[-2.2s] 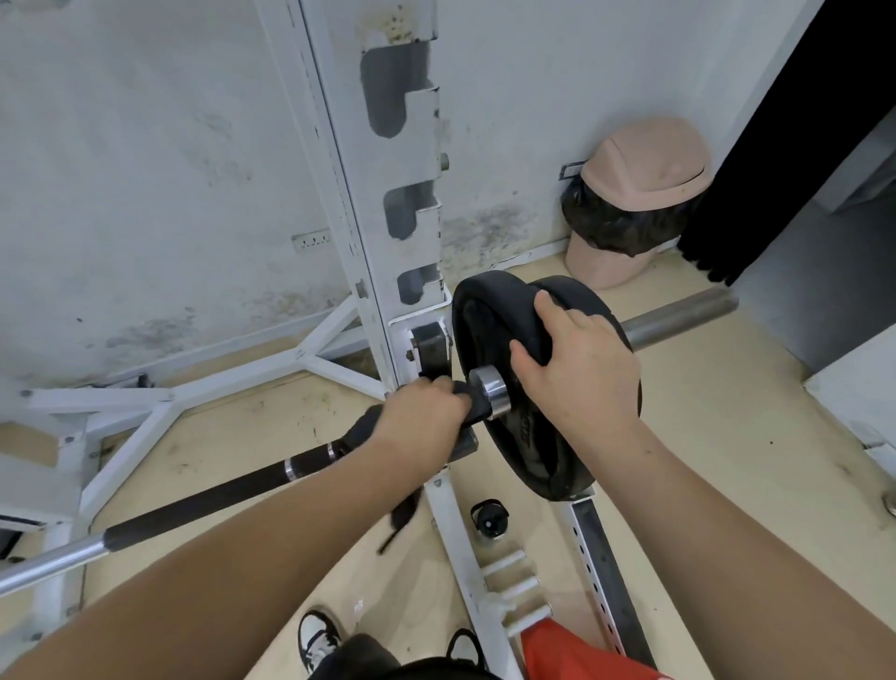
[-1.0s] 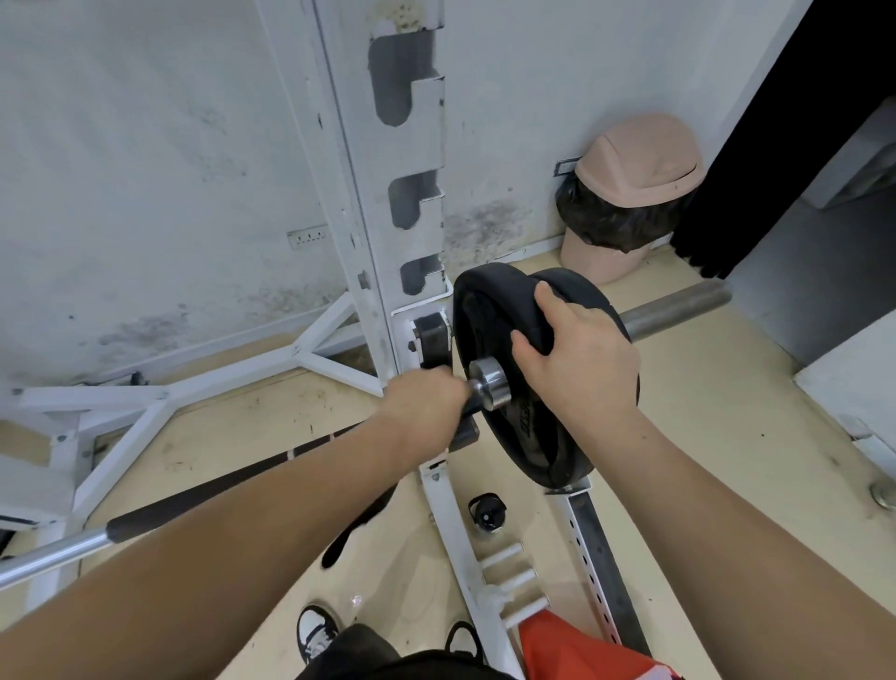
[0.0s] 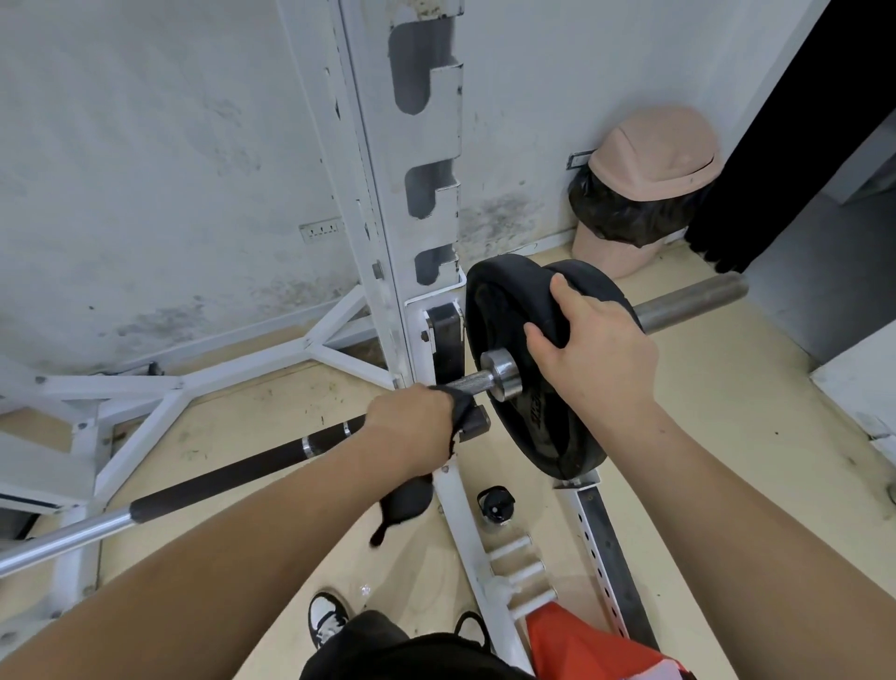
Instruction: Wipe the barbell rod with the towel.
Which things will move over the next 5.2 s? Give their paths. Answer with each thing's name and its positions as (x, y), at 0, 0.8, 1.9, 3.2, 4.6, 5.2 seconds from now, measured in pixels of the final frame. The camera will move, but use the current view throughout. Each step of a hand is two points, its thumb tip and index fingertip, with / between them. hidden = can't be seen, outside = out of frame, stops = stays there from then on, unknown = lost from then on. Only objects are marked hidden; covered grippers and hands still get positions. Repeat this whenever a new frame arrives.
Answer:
dark gray and green towel: (420, 463) (365, 440) (375, 414) (162, 510) (383, 465) (409, 401)
left hand: (425, 438)/(430, 424) (368, 415)/(371, 412) (372, 404)/(389, 403) (235, 486)/(251, 453) (366, 456)/(367, 437) (408, 409)/(400, 393)
right hand: (532, 322)/(560, 271) (461, 426)/(476, 418) (453, 415)/(463, 428) (326, 458)/(321, 447) (447, 434)/(434, 438) (464, 437)/(450, 436)

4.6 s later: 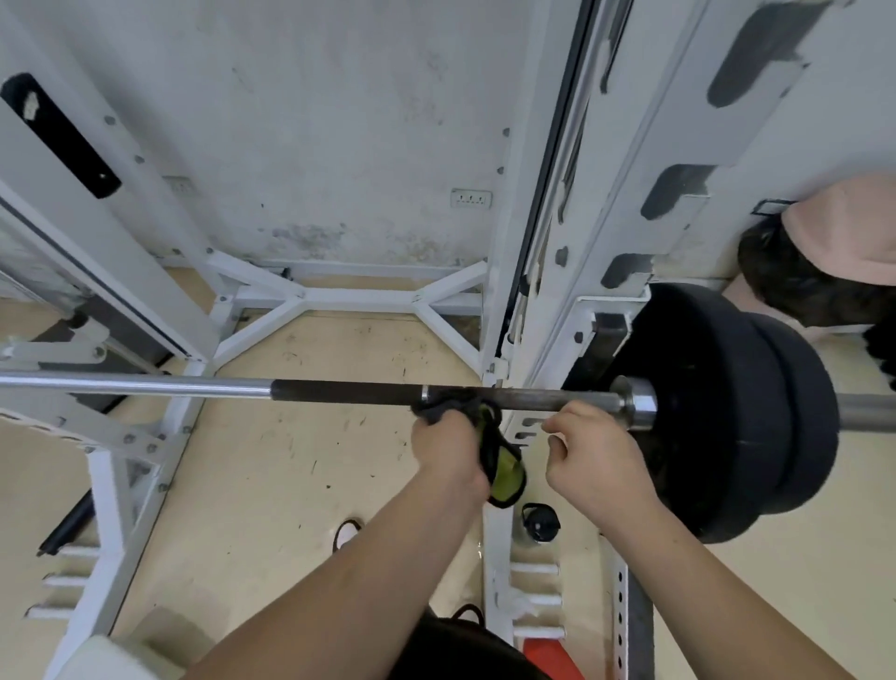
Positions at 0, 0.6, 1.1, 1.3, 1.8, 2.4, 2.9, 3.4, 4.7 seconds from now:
dark gray and green towel: (487, 442) (535, 393) (537, 437) (393, 475) (196, 486) outside outside outside outside
left hand: (476, 426)/(480, 409) (532, 400)/(526, 381) (521, 439)/(524, 430) (382, 453)/(387, 456) (144, 414)/(161, 433) outside outside outside outside
right hand: (563, 440)/(547, 438) (578, 450)/(563, 443) (558, 447)/(558, 450) (493, 417)/(499, 409) (210, 387)/(208, 390) outside outside outside outside

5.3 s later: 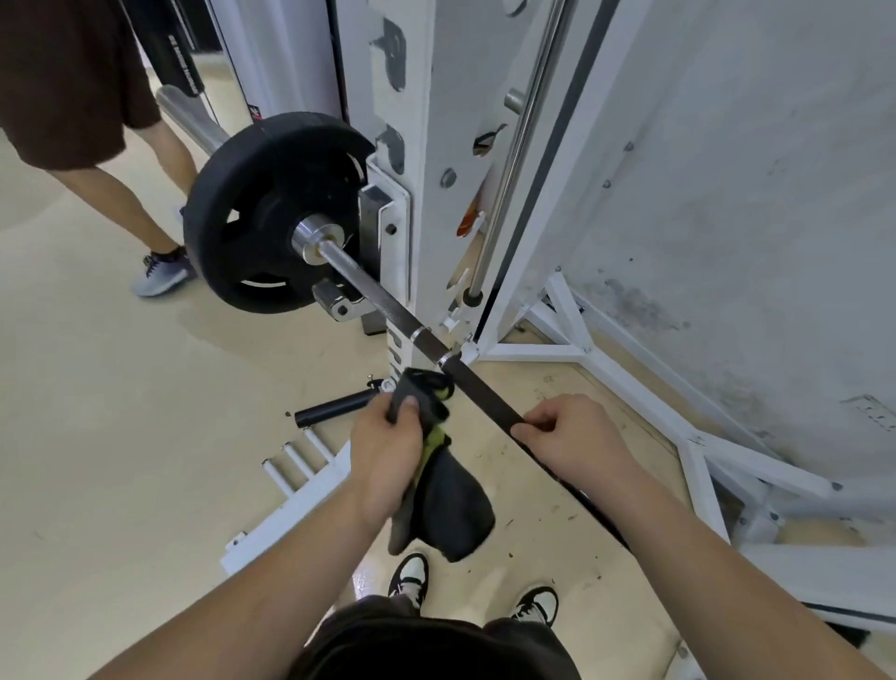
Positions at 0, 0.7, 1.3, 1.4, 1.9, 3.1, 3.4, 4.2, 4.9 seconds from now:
dark gray and green towel: (438, 474) (466, 421) (524, 490) (529, 487) (556, 519) (400, 365) (397, 341) (353, 262) (356, 298)
left hand: (408, 399)/(420, 411) (466, 408)/(482, 398) (504, 446)/(521, 440) (507, 444)/(521, 442) (524, 476)/(542, 472) (394, 299)/(394, 300) (402, 312)/(404, 308) (347, 255)/(344, 257) (356, 286)/(359, 283)
right hand: (519, 424)/(523, 435) (521, 428)/(519, 436) (586, 457)/(572, 464) (591, 464)/(578, 463) (607, 482)/(599, 490) (469, 346)/(462, 351) (448, 345)/(445, 357) (400, 317)/(411, 326) (402, 316)/(408, 323)

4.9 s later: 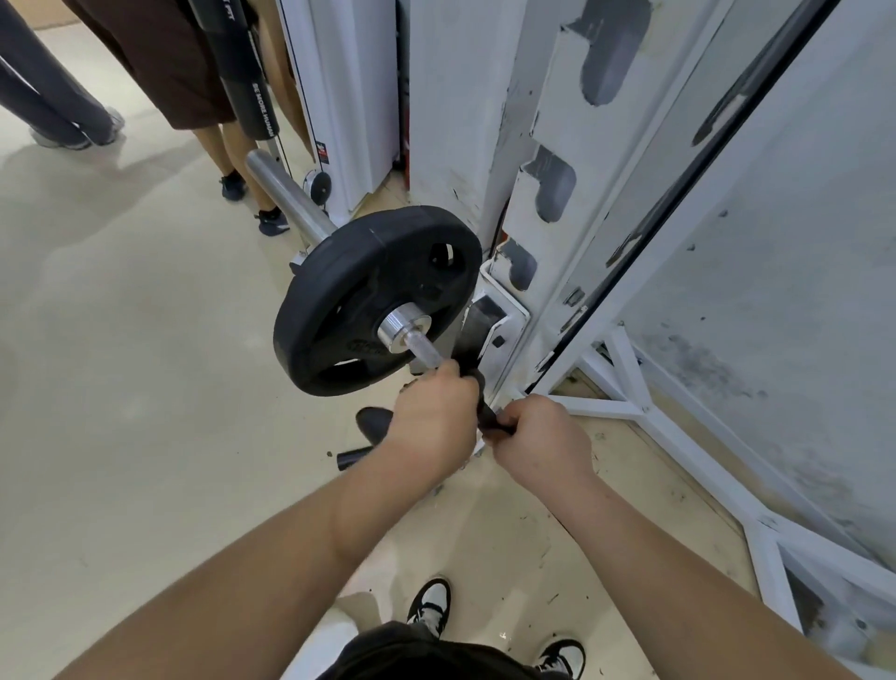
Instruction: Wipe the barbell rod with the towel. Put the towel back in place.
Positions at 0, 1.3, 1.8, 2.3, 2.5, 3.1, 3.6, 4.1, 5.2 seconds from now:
dark gray and green towel: (448, 407) (489, 470) (500, 477) (559, 577) (562, 599) (675, 606) outside outside outside
left hand: (449, 394)/(451, 389) (467, 447)/(478, 427) (475, 446)/(489, 420) (545, 539)/(575, 532) (514, 484)/(528, 489) (673, 618)/(671, 595) outside outside outside
right hand: (499, 434)/(505, 441) (523, 451)/(525, 467) (523, 452)/(523, 467) (619, 509)/(610, 533) (656, 542)/(645, 568) outside outside outside outside

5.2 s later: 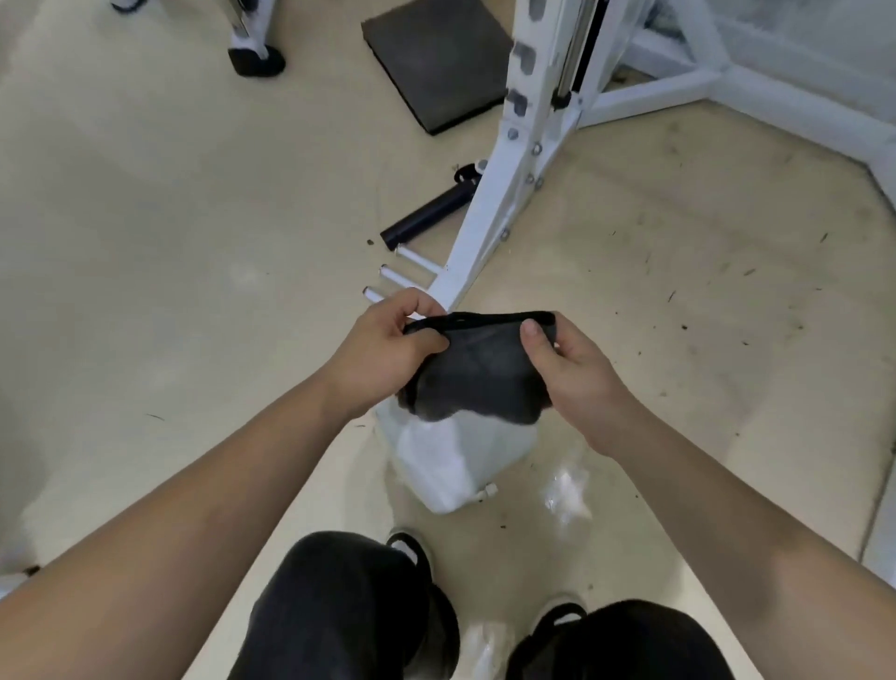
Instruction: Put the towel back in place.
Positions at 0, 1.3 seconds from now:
dark gray and green towel: (476, 367) (455, 397)
left hand: (435, 337)/(444, 327) (435, 414)/(437, 409)
right hand: (526, 317)/(510, 328) (470, 413)/(477, 419)

